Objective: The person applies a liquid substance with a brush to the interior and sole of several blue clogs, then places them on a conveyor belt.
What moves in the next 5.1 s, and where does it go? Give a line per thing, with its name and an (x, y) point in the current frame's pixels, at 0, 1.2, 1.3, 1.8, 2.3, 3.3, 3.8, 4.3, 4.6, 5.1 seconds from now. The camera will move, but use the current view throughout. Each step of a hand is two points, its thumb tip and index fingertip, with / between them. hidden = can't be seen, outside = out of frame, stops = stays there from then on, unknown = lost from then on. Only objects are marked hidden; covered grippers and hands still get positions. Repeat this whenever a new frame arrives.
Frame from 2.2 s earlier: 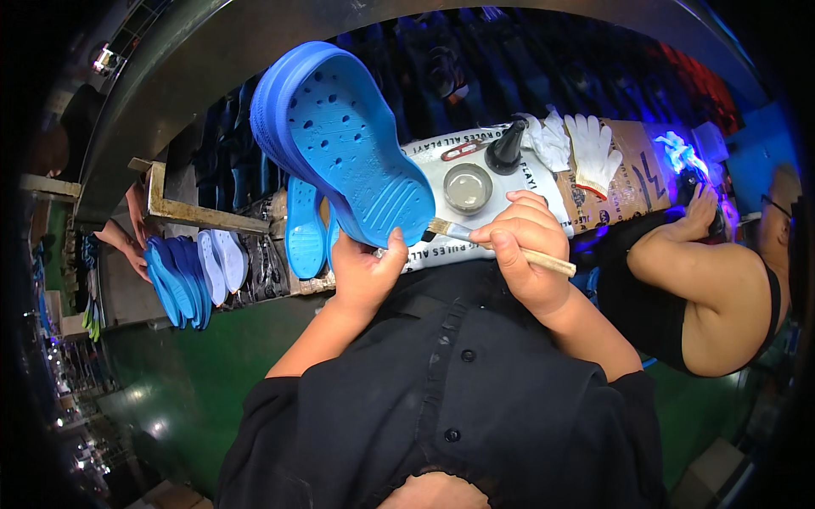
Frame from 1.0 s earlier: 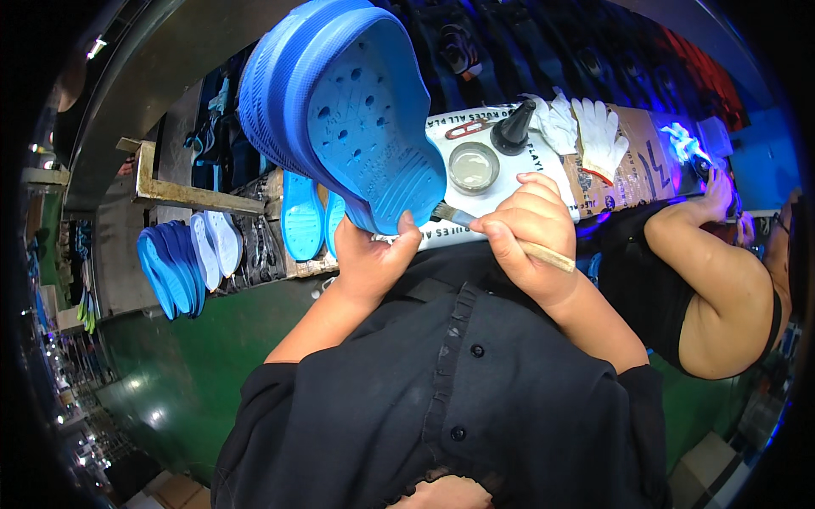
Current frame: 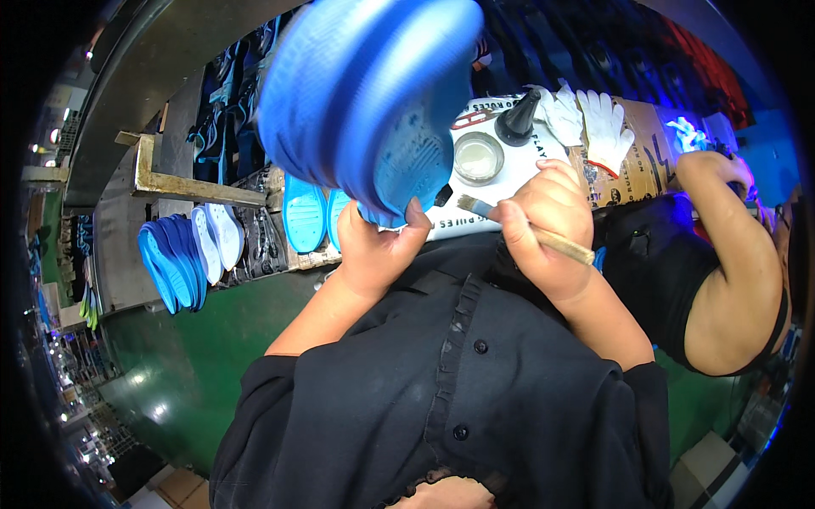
wooden-handled brush: (522, 228) (608, 223) (608, 225) (579, 209) (564, 210) (518, 226) (531, 220) (527, 233) (522, 236) (529, 224)
blue clog sole: (337, 214) hidden hidden (344, 183) (350, 188) (353, 111) (354, 111) (343, 115) (331, 119) (338, 102)
right hand: (504, 205)/(513, 216) (613, 203)/(595, 212) (614, 205)/(596, 214) (582, 190)/(565, 201) (563, 190)/(546, 202) (509, 203)/(505, 222) (522, 195)/(515, 213) (515, 218)/(511, 225) (509, 221)/(505, 231) (526, 203)/(514, 218)

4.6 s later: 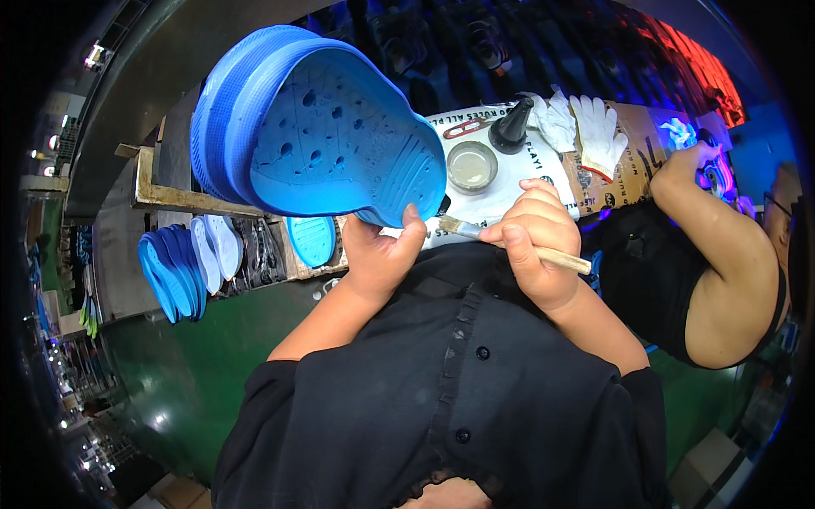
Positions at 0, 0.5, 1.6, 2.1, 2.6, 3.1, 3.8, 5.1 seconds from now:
wooden-handled brush: (513, 244) (520, 232) (579, 214) (604, 223) (580, 217) (569, 212) (527, 233) (518, 241)
blue clog sole: (325, 134) (332, 116) (383, 56) hidden hidden hidden hidden hidden
blue clog sole: (311, 233) (311, 233) (311, 233) (311, 233) (311, 233) (301, 198) (346, 133) (349, 136)
left hand: (413, 211)/(394, 187) (413, 205)/(386, 174) (410, 185)/(391, 116) unknown
right hand: (501, 230)/(497, 239) (517, 212)/(506, 227) (579, 190)/(560, 203) (611, 202)/(594, 214) (588, 196)/(565, 210) (582, 189)/(560, 206) (527, 208)/(511, 226) (503, 229)/(501, 235)

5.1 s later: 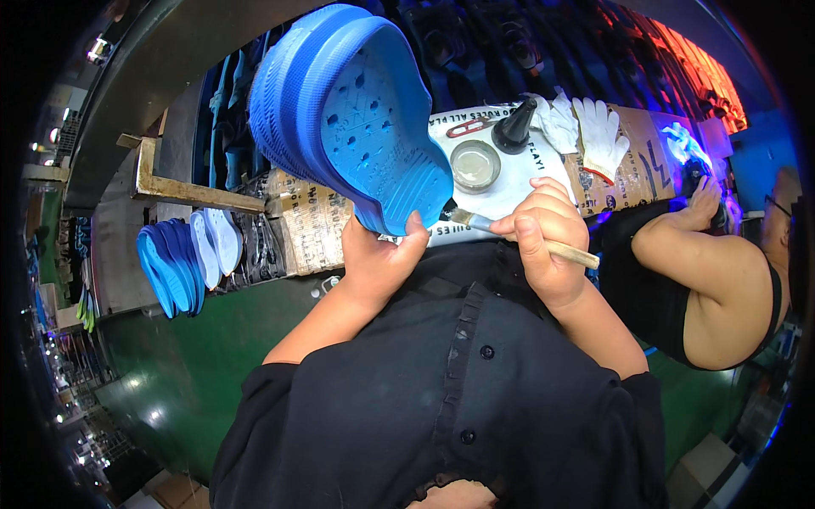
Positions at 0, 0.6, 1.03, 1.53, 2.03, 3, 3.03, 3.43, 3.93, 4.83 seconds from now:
wooden-handled brush: (522, 238) (512, 233) (520, 227) (567, 221) (609, 238) (569, 202) (570, 200) (544, 210) (541, 204) (504, 165)
blue clog sole: (357, 127) (349, 125) (353, 120) (299, 103) hidden hidden hidden hidden hidden hidden
pale lavender clog sole: (204, 251) (204, 251) (204, 251) (204, 251) (204, 251) (204, 251) (204, 251) (197, 227) (203, 254) (337, 235)
pale lavender clog sole: (224, 242) (224, 242) (224, 242) (224, 242) (224, 242) (224, 242) (224, 242) (219, 240) (214, 239) (354, 223)
left hand: (418, 217)/(406, 195) (416, 214)/(403, 193) (417, 214)/(398, 182) (387, 192)/(357, 147) unknown
right hand: (508, 226)/(505, 232) (507, 213)/(499, 228) (512, 208)/(507, 222) (571, 195)/(551, 210) (618, 218)/(598, 228) (585, 181)/(565, 192) (580, 181)/(561, 192) (545, 188)/(525, 201) (543, 184)/(522, 197) (488, 155)/(491, 160)

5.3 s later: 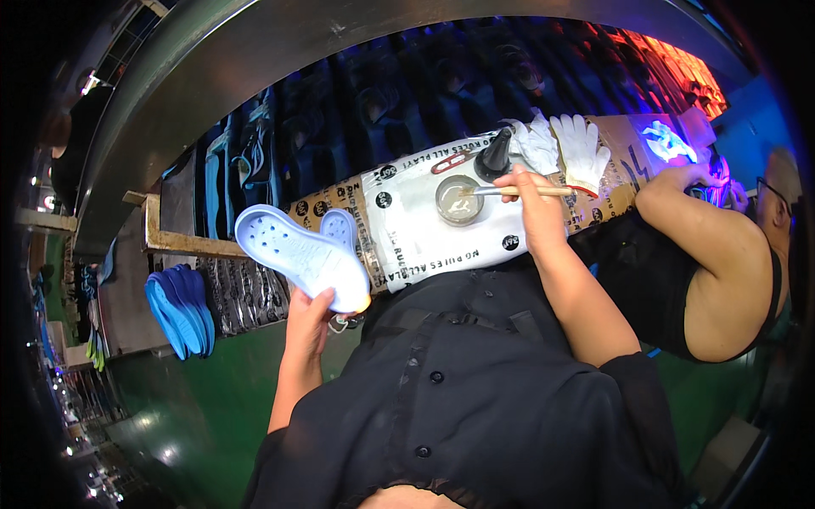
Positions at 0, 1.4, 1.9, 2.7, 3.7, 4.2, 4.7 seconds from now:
wooden-handled brush: (520, 191) (475, 263) (475, 269) (484, 262) (575, 245) (585, 239) (554, 225)
pale lavender clog sole: (303, 258) (349, 195) (351, 192) (363, 206) (464, 65) outside outside
left hand: (328, 286)/(325, 264) (387, 256)/(372, 233) (390, 255)/(376, 234) (391, 257)/(386, 235) (537, 84)/(519, 56) (486, 132)/(489, 97) (304, 335)/(303, 336)
right hand: (515, 169)/(498, 185) (463, 247)/(464, 258) (463, 255)/(463, 264) (471, 245)/(475, 258) (575, 224)/(563, 238) (583, 220)/(571, 234) (557, 204)/(541, 221)

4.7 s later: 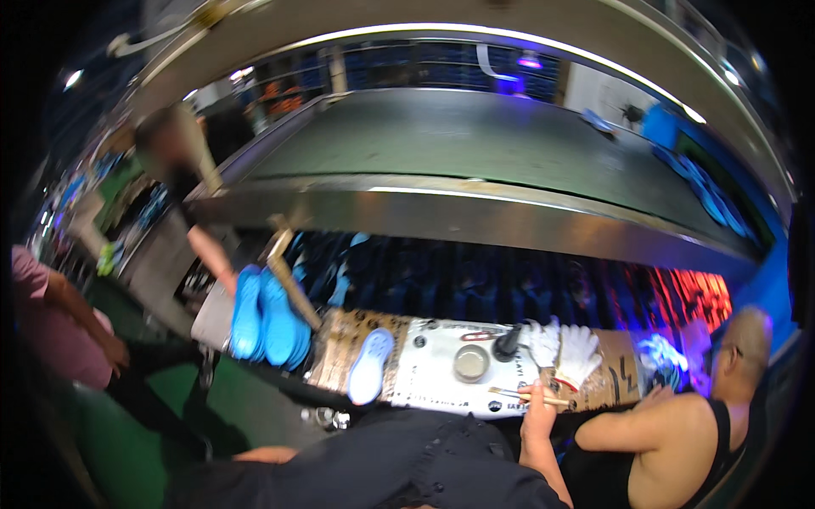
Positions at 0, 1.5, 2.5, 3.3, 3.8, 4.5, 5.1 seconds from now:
wooden-handled brush: (530, 397) (533, 392) (508, 389) (510, 396) (514, 397) (507, 381) (503, 375)
pale lavender clog sole: (371, 366) (371, 366) (371, 366) (371, 366) (371, 366) (369, 366) (379, 325)
left hand: (299, 402)/(296, 403) (335, 429)/(336, 434) (330, 402)/(329, 411) (328, 429)/(329, 441) (335, 440)/(336, 454) (350, 391)/(338, 370) (389, 363)/(387, 347)
right hand: (536, 382)/(522, 392) (543, 376)/(530, 385) (515, 375)/(499, 385) (521, 380)/(507, 390) (524, 379)/(511, 390) (517, 365)/(501, 377) (519, 355)/(498, 368)

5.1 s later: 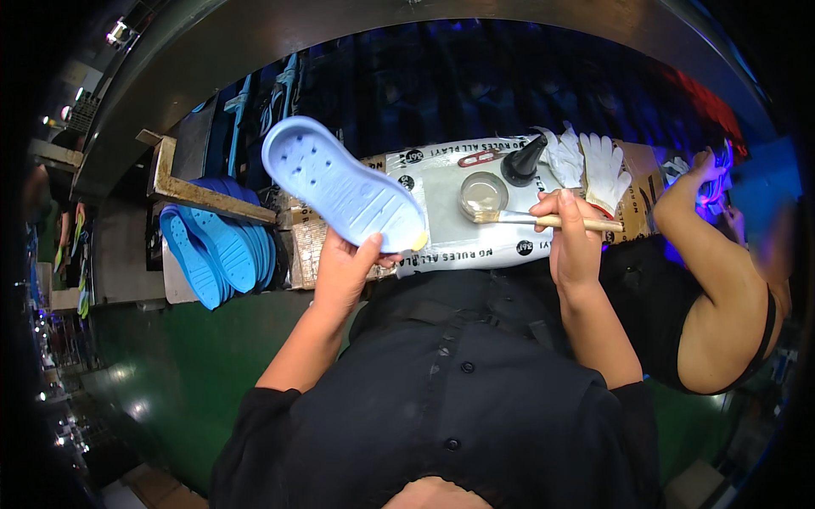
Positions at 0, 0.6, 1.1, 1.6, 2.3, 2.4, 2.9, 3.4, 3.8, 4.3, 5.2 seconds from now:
wooden-handled brush: (548, 221) (505, 262) (502, 262) (502, 274) (494, 265) (500, 267) (510, 260) (501, 271) (496, 272) (530, 263) (522, 270)
pale lavender clog sole: (344, 188) (373, 172) (375, 177) (370, 183) (348, 173) (345, 174) (354, 179) (363, 186) (358, 181) (373, 166) (406, 179)
left hand: (377, 236)/(368, 211) (410, 241)/(393, 210) (408, 248)/(394, 218) (407, 251)/(390, 223) (400, 242)/(380, 213) (398, 241)/(379, 212) (401, 248)/(380, 222) (405, 252)/(386, 227) (402, 249)/(383, 225) (405, 237)/(386, 208) (426, 252)/(409, 223)
right hand: (566, 190)/(537, 210) (497, 243)/(493, 254) (497, 243)/(492, 254) (489, 263)/(489, 269) (497, 247)/(484, 259) (502, 246)/(487, 259) (508, 237)/(496, 254) (499, 252)/(489, 258) (491, 258)/(484, 265) (534, 235)/(516, 256) (522, 249)/(508, 262)

